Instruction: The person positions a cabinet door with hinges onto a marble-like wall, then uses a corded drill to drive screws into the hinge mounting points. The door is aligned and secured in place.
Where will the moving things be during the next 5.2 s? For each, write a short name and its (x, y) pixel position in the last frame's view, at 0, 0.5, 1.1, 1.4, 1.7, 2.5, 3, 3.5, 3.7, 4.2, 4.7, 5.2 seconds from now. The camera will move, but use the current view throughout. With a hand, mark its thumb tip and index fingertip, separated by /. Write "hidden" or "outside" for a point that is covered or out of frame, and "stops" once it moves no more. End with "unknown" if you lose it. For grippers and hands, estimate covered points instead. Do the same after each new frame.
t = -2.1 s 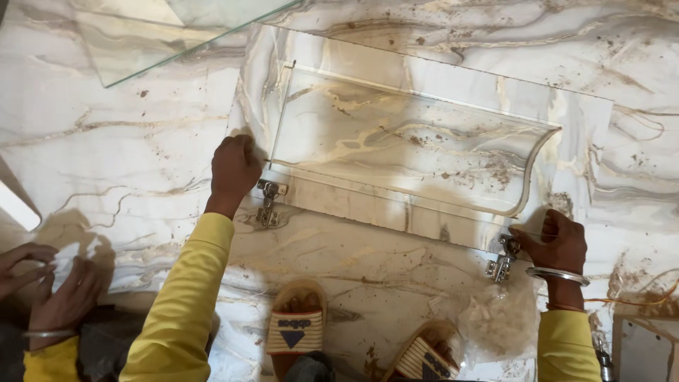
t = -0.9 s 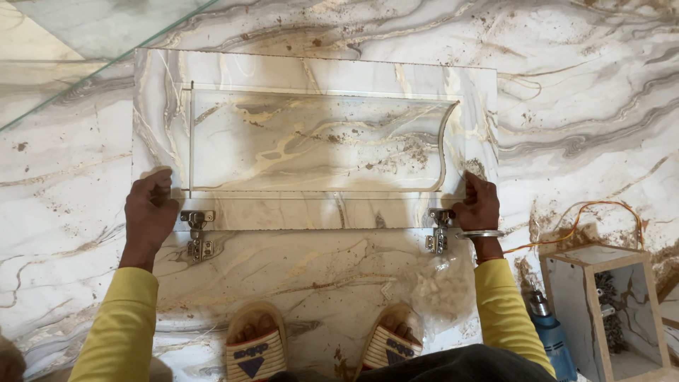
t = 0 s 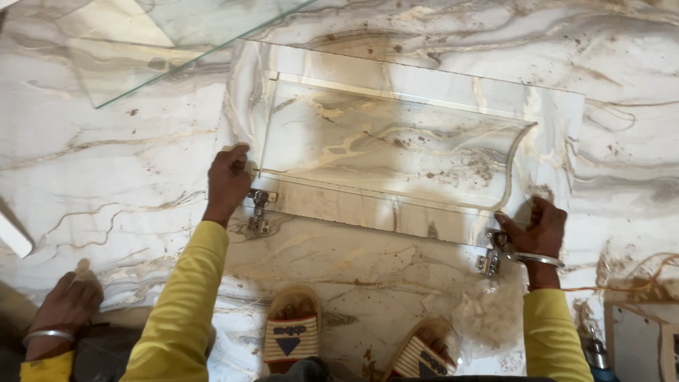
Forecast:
small clear plastic corner clip: hidden hidden hidden hidden hidden hidden hidden (519, 271) (553, 250) (463, 140) (472, 171) (523, 211)
left hand: (243, 173)/(247, 149) (246, 172)/(246, 153) (241, 175)/(245, 153) (249, 176)/(247, 151) (243, 165)/(238, 145) (431, 313)/(447, 307) (409, 295)/(420, 280) (423, 300)/(436, 283) (413, 297)/(430, 285) (396, 304)/(412, 290) (362, 293)/(375, 281) (369, 286)/(372, 281)
right hand: (497, 218)/(535, 200) (495, 223)/(530, 206) (496, 222)/(537, 201) (497, 222)/(539, 201) (524, 218)/(553, 206) (498, 304)/(503, 303) (440, 302)/(451, 286) (531, 271)/(524, 270) (556, 243)/(554, 242) (467, 166)/(480, 142) (470, 174)/(478, 165) (513, 216)/(527, 203)

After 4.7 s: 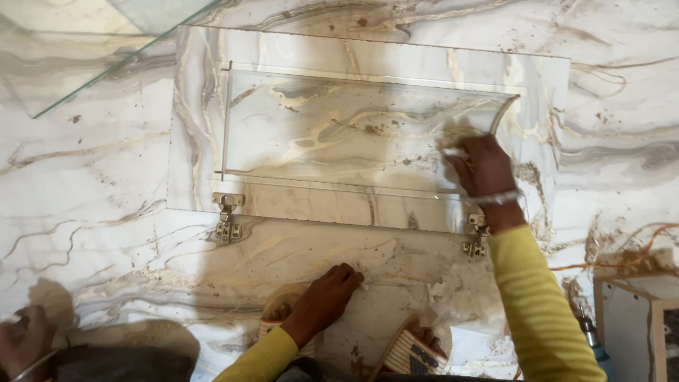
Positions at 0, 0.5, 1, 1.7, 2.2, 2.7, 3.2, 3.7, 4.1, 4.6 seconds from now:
small clear plastic corner clip: (451, 153) (513, 194) (532, 209) (523, 203) (517, 199) (522, 197) (523, 197) (522, 198) (513, 196) (513, 196)
small clear plastic corner clip: hidden (355, 281) (331, 270) (217, 172) (213, 169) (212, 176) (198, 172) (215, 176) (185, 187) hidden
left hand: (346, 290)/(358, 277) (351, 284)/(355, 278) (328, 271)/(326, 267) (212, 178)/(219, 174) (204, 172)/(208, 165) (225, 184)/(206, 169) (190, 173)/(192, 168) (208, 169)/(212, 164) (196, 175)/(193, 175) (341, 347)/(352, 318)
right hand: (450, 156)/(458, 146) (499, 197)/(513, 181) (523, 205)/(536, 206) (527, 205)/(530, 199) (532, 204)/(536, 202) (535, 203)/(538, 201) (536, 204)/(539, 199) (536, 204)/(539, 200) (541, 223)/(552, 217) (370, 323)/(372, 308)

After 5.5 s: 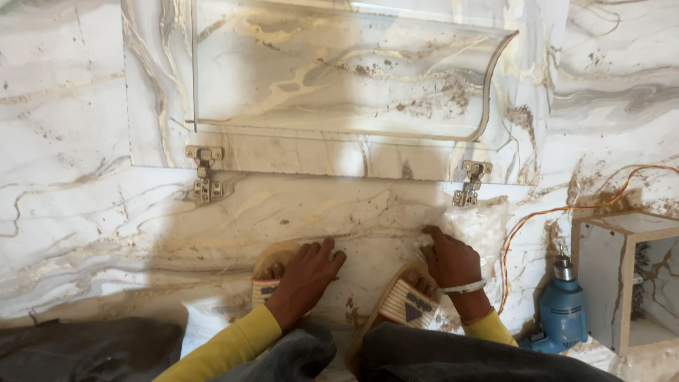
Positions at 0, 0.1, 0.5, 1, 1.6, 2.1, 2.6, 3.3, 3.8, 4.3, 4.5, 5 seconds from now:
small clear plastic corner clip: hidden hidden (439, 245) (488, 127) (549, 13) (532, 17) (511, 32) (522, 27) (538, 15) (520, 33) (520, 33) hidden
left hand: (335, 277)/(338, 257) (327, 266)/(337, 252) (326, 253)/(329, 238) (318, 244)/(334, 221) (292, 254)/(300, 236) (294, 234)/(295, 225) (167, 7)/(171, 8) outside outside unknown
right hand: (423, 246)/(425, 229) (422, 246)/(427, 233) (439, 246)/(439, 242) (498, 124)/(496, 114) (547, 18)/(544, 5) (528, 21)/(528, 10) (522, 21)/(526, 23) (527, 36)/(533, 36) (547, 35)/(551, 21) (610, 254)/(626, 249) (629, 295)/(637, 291) (600, 251)/(615, 242)

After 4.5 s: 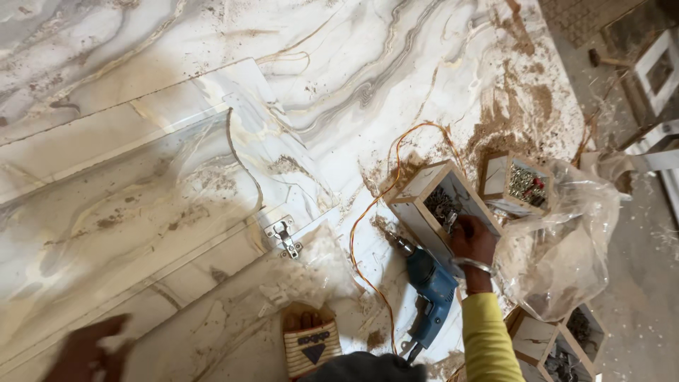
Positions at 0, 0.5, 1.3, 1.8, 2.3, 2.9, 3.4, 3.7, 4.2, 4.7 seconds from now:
blue corded electric drill: (431, 281) (431, 281) (431, 281) (431, 281) (431, 281) (431, 281) (384, 274) (338, 265) (332, 273) (353, 269)
small dark screws: hidden hidden hidden hidden (221, 293) (194, 298) (217, 254) (206, 247) (229, 239) (257, 223)
left hand: (136, 326)/(130, 306) (216, 379)/(217, 365) (230, 354)/(233, 348) (233, 290)/(250, 287) (210, 285)/(229, 285) (186, 294)/(203, 297) (210, 247)/(226, 254) (192, 242)/(212, 244) (216, 233)/(231, 239) (248, 220)/(263, 222)
right hand: (456, 223)/(459, 216) (421, 203)/(426, 190) (427, 199)/(428, 194) (416, 228)/(413, 221) (323, 278)/(323, 251) (400, 287)/(408, 262) (391, 290)/(400, 253) (358, 298)/(370, 249) (352, 313)/(367, 264) (355, 302)/(374, 253)

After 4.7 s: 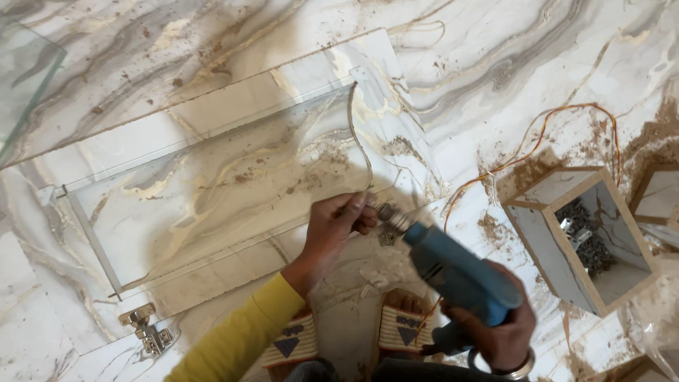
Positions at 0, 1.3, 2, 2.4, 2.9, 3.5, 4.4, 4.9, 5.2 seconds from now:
blue corded electric drill: (462, 276) (518, 269) (508, 251) (499, 236) (489, 224) (478, 204) (456, 192) (450, 189) (457, 188)
small clear plastic corner clip: hidden (398, 173) (408, 176) stops
small dark screws: (366, 205) (429, 179) (416, 178) (409, 178) (408, 176) (405, 173) hidden hidden hidden
left hand: (360, 201)/(371, 204) (380, 161)/(390, 174) (398, 192)/(402, 170) (397, 190)/(402, 170) (399, 189)/(403, 170) (400, 189)/(403, 169) (401, 191)/(406, 171) (403, 190)/(399, 172) (403, 188)/(393, 178)
right hand: (456, 310)/(489, 265) (512, 295)/(544, 267) (504, 286)/(541, 247) (498, 274)/(531, 226) (492, 261)/(524, 209) (488, 245)/(504, 183) (487, 234)/(470, 173) (489, 221)/(458, 170) (494, 225)/(466, 168)

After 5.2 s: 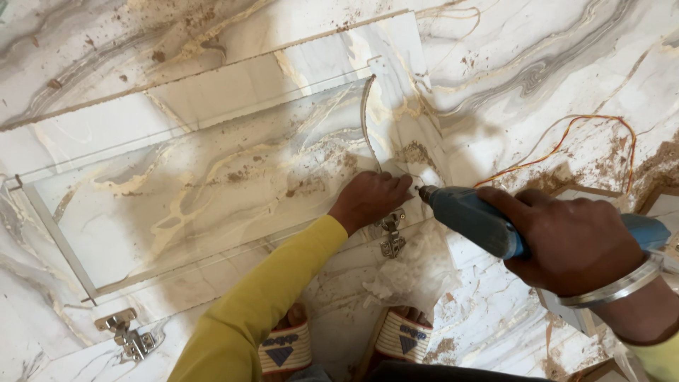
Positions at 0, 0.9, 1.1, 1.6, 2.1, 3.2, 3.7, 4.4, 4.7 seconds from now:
blue corded electric drill: (477, 220) (473, 213) (471, 212) (471, 211) (466, 214) (466, 209) (466, 212) (469, 209) (472, 209)
left hand: (409, 196)/(399, 185) (403, 202)/(396, 191) (399, 198)/(394, 191) (393, 201)/(391, 197) (407, 205)/(399, 183) (407, 202)/(395, 192) (408, 209)/(403, 187) (401, 192)/(411, 183) (405, 195)/(411, 182)
right hand: (510, 260)/(486, 194) (499, 244)/(476, 183) (499, 248)/(479, 185) (496, 246)/(479, 185) (492, 248)/(473, 189) (490, 244)/(478, 183) (485, 247)/(471, 185) (495, 240)/(481, 186) (497, 246)/(482, 187)

